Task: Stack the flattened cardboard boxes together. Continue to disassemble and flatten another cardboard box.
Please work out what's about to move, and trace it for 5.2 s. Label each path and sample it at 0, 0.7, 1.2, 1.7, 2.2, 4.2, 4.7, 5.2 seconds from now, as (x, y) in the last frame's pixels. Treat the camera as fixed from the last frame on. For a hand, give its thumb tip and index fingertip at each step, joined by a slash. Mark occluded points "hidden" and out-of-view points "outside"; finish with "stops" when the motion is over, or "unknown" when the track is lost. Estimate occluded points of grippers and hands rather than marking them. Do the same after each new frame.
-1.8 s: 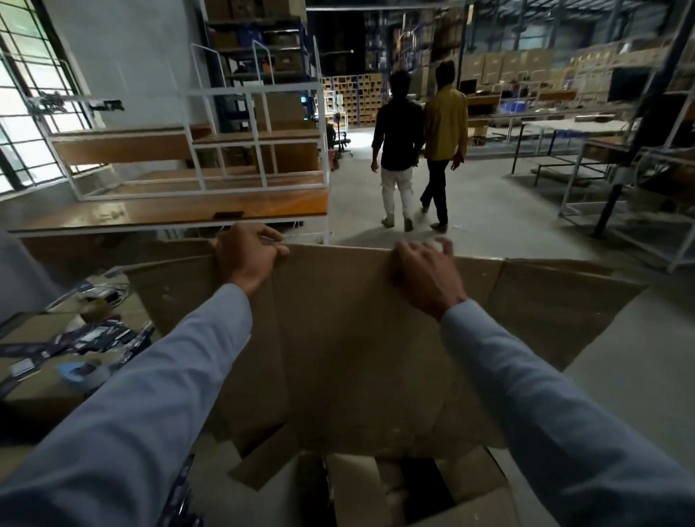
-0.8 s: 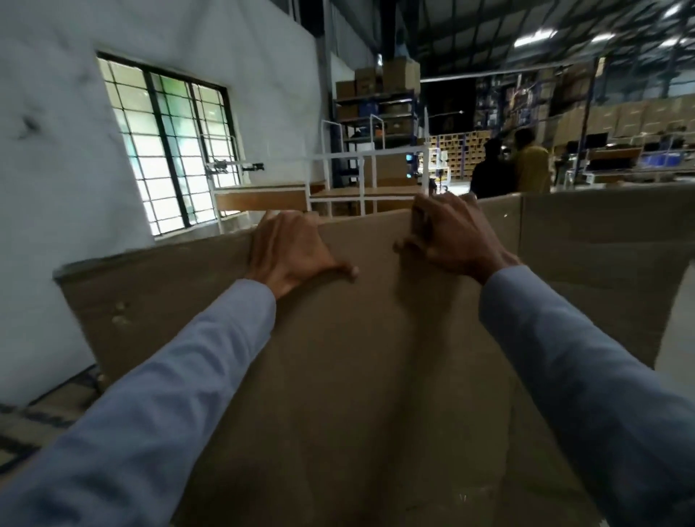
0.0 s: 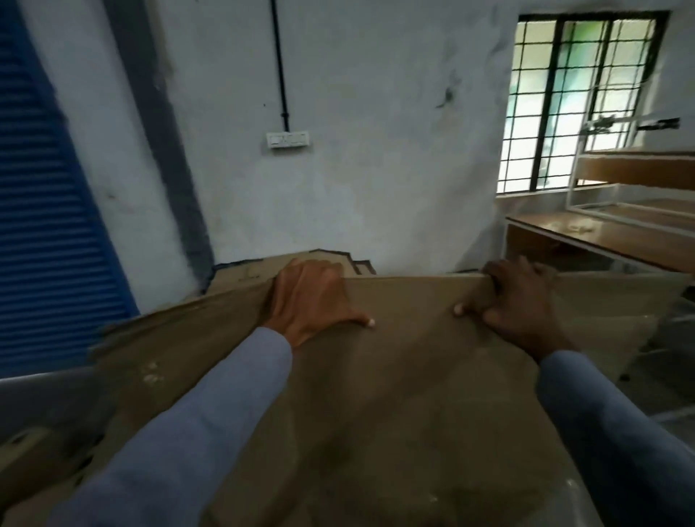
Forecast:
flattened plain brown cardboard box: (391, 424) (301, 363) (282, 276) (280, 313) (280, 325) (269, 320) (266, 321) (258, 328)
left hand: (378, 323)/(336, 286) (273, 246)/(233, 220) (260, 200)/(239, 190) (279, 301)/(275, 297) (279, 326)/(274, 323) (206, 410)/(208, 411) (207, 413)/(212, 412) (259, 420)/(266, 425)
right hand: (453, 308)/(478, 283) (330, 231)/(349, 210) (298, 192)/(312, 184) (297, 297)/(302, 288) (302, 321)/(305, 311) (351, 392)/(355, 390) (333, 372)/(334, 378) (353, 398)/(349, 394)

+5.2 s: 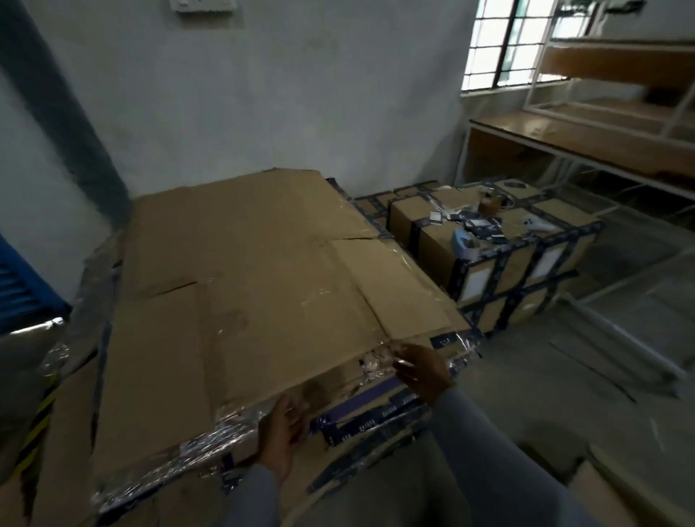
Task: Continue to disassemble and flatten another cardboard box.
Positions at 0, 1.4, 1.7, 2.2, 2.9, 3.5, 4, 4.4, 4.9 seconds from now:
cardboard box with blue printed tape: (624, 497) outside outside outside outside outside outside outside outside
left hand: (292, 397)/(302, 400) outside outside outside outside outside outside outside outside
right hand: (403, 355)/(397, 351) outside outside outside outside outside outside outside outside

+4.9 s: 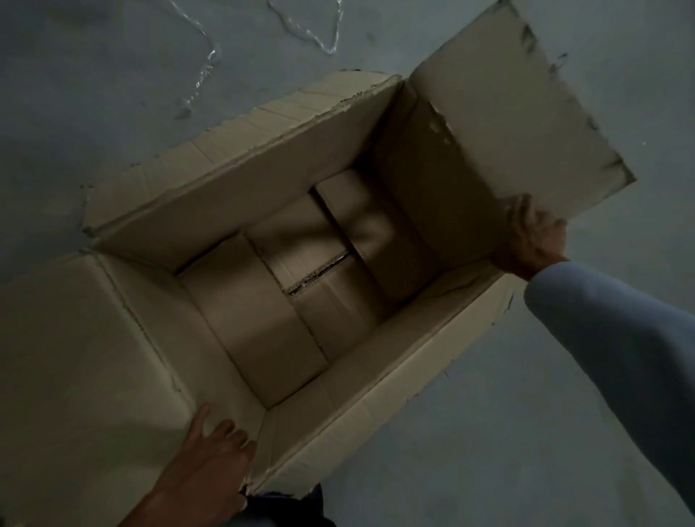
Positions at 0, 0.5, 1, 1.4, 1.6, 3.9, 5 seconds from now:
cardboard box with blue printed tape: (309, 277) (313, 277) (304, 274) (302, 279) (298, 271) outside outside
left hand: outside/(226, 495) (227, 516)/(234, 485) outside/(235, 481) outside/(230, 484) (223, 496)/(225, 476) unknown
right hand: (493, 236)/(520, 196) (401, 305)/(405, 297) (273, 488)/(279, 465) (257, 474)/(269, 466) (260, 469)/(268, 464) outside (239, 523)/(238, 380)

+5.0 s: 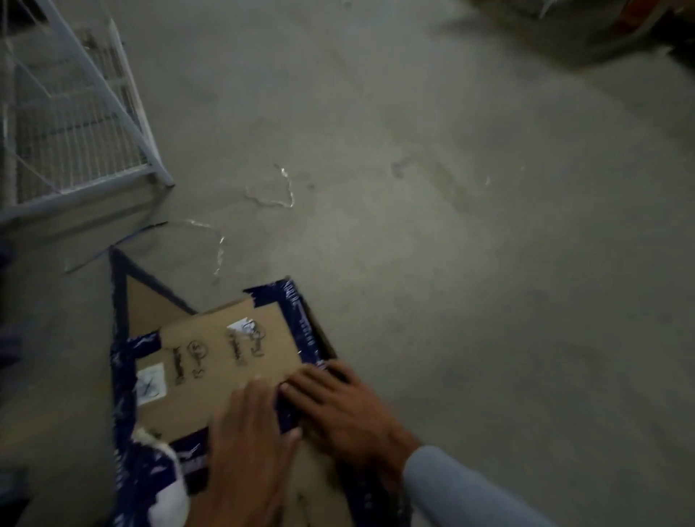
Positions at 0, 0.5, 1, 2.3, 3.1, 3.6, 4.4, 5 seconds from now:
cardboard box with blue printed tape: (228, 418) (224, 438) (228, 434) (207, 463) (149, 473) (172, 448) (158, 467) (164, 471)
strip of clear packing tape: hidden (337, 368) (341, 391) (343, 419) (352, 415) (376, 398) (313, 416) (310, 419)
left hand: (294, 417)/(266, 399) (348, 411)/(321, 362) (348, 415)/(338, 364) (248, 453)/(234, 442) (284, 443)/(270, 401) (303, 419)/(300, 396) (284, 431)/(287, 418) (292, 435)/(296, 411)
right hand: (300, 422)/(287, 383) (340, 386)/(342, 357) (344, 370)/(350, 381) (393, 408)/(398, 419) (386, 400)/(393, 409) (419, 379)/(423, 384) (368, 361)/(366, 368) (295, 404)/(293, 417)

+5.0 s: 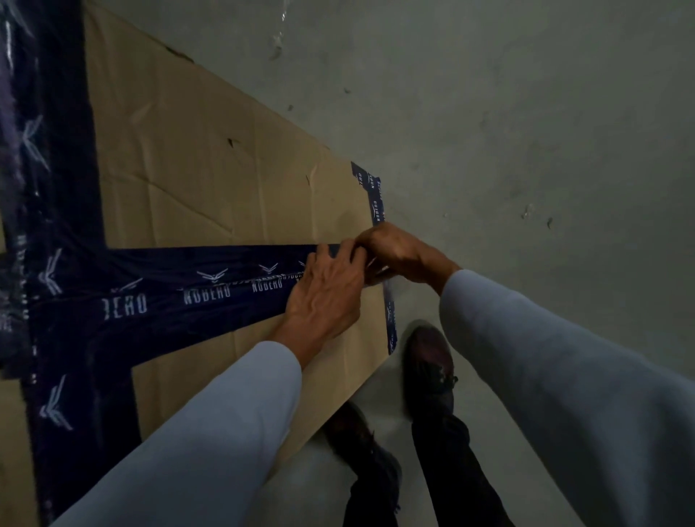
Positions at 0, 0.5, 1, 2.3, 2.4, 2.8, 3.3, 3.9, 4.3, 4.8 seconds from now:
cardboard box with blue printed tape: (174, 277) (144, 271) (155, 277) (190, 272) (193, 264) (199, 275) (115, 293) outside outside outside
strip of clear packing tape: (376, 272) (365, 285) (385, 270) (499, 289) (482, 292) (450, 427) hidden hidden hidden hidden
left hand: (347, 286)/(359, 256) (309, 278)/(321, 254) (314, 284)/(308, 262) (321, 293)/(322, 249) (321, 291)/(322, 247) (325, 296)/(324, 254) (290, 304)/(299, 267) outside outside outside
right hand: (359, 247)/(353, 261) (327, 262)/(332, 269) (413, 264)/(416, 267) (568, 306)/(570, 308) (539, 320)/(542, 318) (477, 480)/(476, 475) (405, 440)/(413, 438) outside outside outside

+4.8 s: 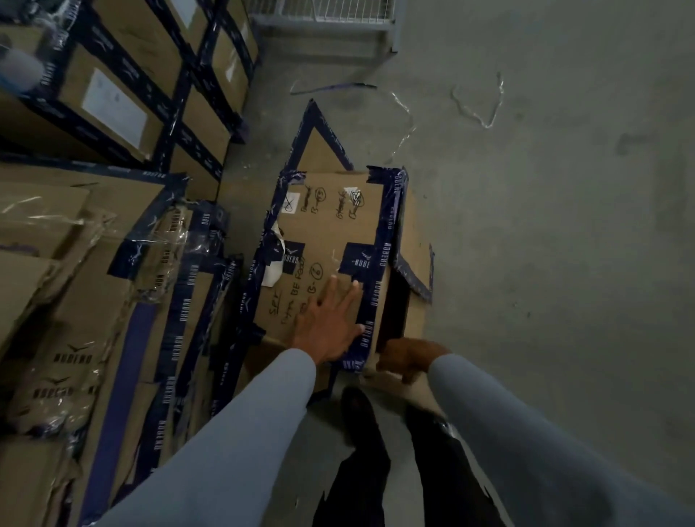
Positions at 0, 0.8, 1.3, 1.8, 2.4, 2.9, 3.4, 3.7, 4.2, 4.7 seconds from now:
cardboard box with blue printed tape: (331, 266) (363, 260) (400, 248) (404, 243) (399, 251) (394, 234) (455, 224) (563, 237) (548, 292) (445, 397)
left hand: (366, 325)/(359, 278) (382, 320)/(373, 278) (383, 333)/(380, 289) (334, 313)/(316, 285) (337, 328)/(317, 339) (332, 325)/(329, 330) (256, 148)/(261, 161) (280, 154)/(239, 114) (239, 117)/(212, 76) outside
right hand: (377, 369)/(379, 371) (417, 330)/(416, 336) (423, 317)/(429, 305) (453, 270)/(455, 253) (475, 173)/(475, 175) (460, 91)/(466, 108) outside outside (467, 165)/(410, 19) (315, 219)/(278, 159)

